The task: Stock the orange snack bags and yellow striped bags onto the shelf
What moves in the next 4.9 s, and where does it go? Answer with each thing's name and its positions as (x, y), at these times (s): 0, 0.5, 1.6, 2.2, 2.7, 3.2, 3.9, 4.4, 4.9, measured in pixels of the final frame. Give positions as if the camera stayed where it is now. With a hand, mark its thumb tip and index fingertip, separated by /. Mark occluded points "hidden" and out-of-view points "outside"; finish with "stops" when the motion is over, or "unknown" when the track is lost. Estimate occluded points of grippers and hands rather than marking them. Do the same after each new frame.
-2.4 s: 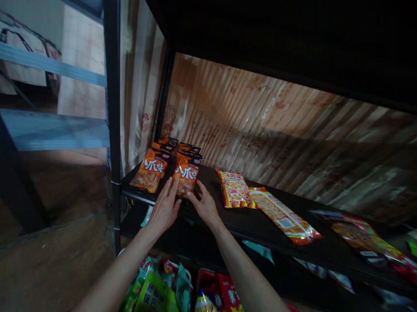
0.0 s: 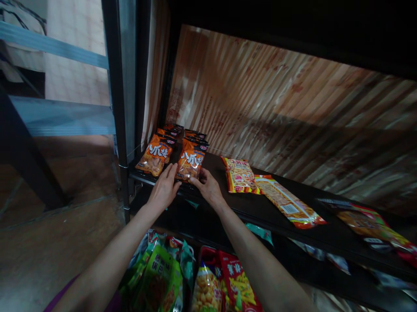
left hand: (178, 182)/(178, 164) (187, 195)/(187, 185) (183, 187)/(185, 181) (185, 189)/(187, 183) (185, 189)/(187, 184) (185, 190)/(187, 184) stops
right hand: (191, 178)/(197, 169) (192, 177)/(200, 168) (191, 176)/(206, 160) (185, 152)/(189, 140) (186, 152)/(189, 141) (186, 150)/(191, 141) (187, 149)/(190, 141) (188, 149)/(191, 140) (191, 152)/(194, 141)

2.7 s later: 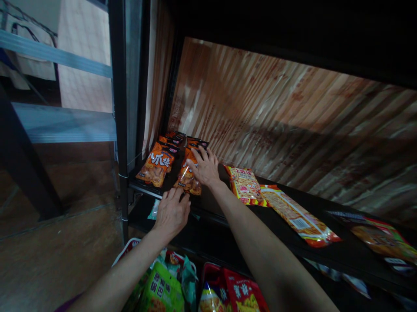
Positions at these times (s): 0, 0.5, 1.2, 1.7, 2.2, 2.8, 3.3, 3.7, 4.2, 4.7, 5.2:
left hand: (188, 202)/(190, 195) (188, 202)/(189, 196) (188, 203)/(189, 195) (188, 203)/(189, 194) (185, 205)/(189, 195) (182, 212)/(190, 201) (184, 212)/(191, 200) (184, 209)/(188, 196) (185, 208)/(188, 197) (182, 207)/(187, 194) (181, 195)/(181, 179)
right hand: (188, 161)/(192, 150) (188, 159)/(193, 149) (190, 158)/(193, 149) (191, 158)/(193, 149) (193, 162)/(196, 150) (195, 171)/(197, 159) (192, 180)/(195, 166) (186, 182)/(191, 165) (184, 179)/(187, 163) (184, 179)/(188, 164) (188, 177)/(189, 163)

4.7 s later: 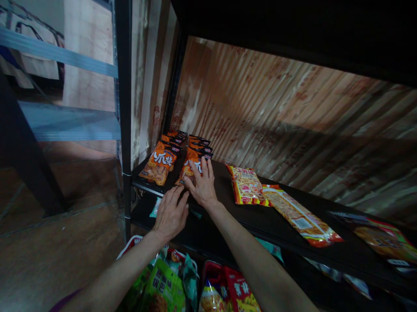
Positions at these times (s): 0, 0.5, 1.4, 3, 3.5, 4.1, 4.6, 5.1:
left hand: (184, 205)/(189, 193) (184, 194)/(183, 178) (193, 167)/(188, 166) (193, 168)/(188, 169) (193, 168)/(188, 169) (194, 167)/(187, 167) (194, 167)/(185, 163) (191, 172)/(183, 161)
right hand: (186, 178)/(190, 163) (190, 176)/(192, 162) (202, 172)/(207, 158) unknown

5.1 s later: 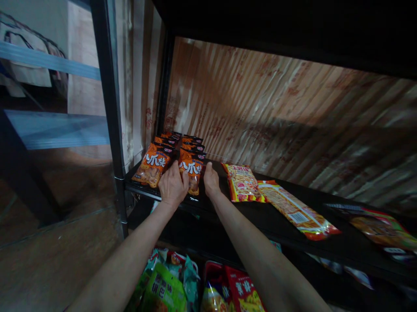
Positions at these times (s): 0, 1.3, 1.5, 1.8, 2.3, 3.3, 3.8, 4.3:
left hand: (184, 172)/(176, 162) (185, 222)/(182, 200) (182, 219)/(180, 196) (184, 217)/(181, 195) (183, 215)/(183, 196) (182, 222)/(186, 202) (196, 287)/(207, 276) outside/(190, 307)
right hand: (210, 162)/(200, 168) (195, 181)/(203, 175) (192, 185)/(201, 176) (190, 186)/(196, 175) (191, 184)/(196, 171) (191, 193)/(199, 178) (211, 270)/(207, 255) outside

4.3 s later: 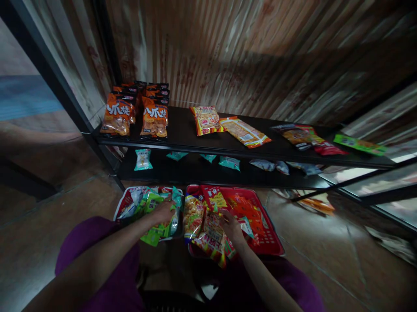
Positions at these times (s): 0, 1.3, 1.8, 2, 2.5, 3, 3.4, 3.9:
yellow striped snack bag: (214, 237) (211, 240) (206, 237) (206, 233) (211, 230) (218, 222) (233, 209) (218, 217)
yellow snack bag with blue end: (192, 218) (191, 211) (193, 208) stops
left hand: (173, 210)/(177, 205) (185, 225)/(183, 213) (189, 229)/(186, 215) (192, 232)/(187, 222) (203, 240)/(200, 240) (209, 237)/(210, 239) (224, 216)/(224, 215) (186, 219)/(186, 213)
right hand: (219, 216)/(216, 212) (207, 219)/(203, 217) (209, 240)/(209, 219) (211, 229)/(208, 214) (222, 222)/(223, 214) (226, 218)/(223, 210) (244, 212)/(243, 201) (230, 221)/(223, 211)

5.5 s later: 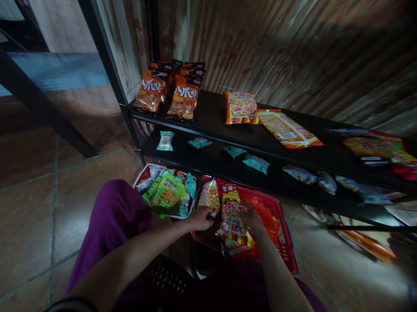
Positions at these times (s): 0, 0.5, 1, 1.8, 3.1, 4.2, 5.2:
yellow striped snack bag: hidden (236, 204) (225, 199) (213, 182) (210, 188) (207, 180) (208, 179)
yellow snack bag with blue end: (208, 199) (211, 199) (210, 199) (217, 196) stops
left hand: (212, 223)/(214, 214) (213, 219)/(215, 215) (211, 218)/(216, 209) (209, 184)/(208, 177) (210, 180)/(208, 179) (201, 162)/(199, 167) (199, 162)/(198, 166)

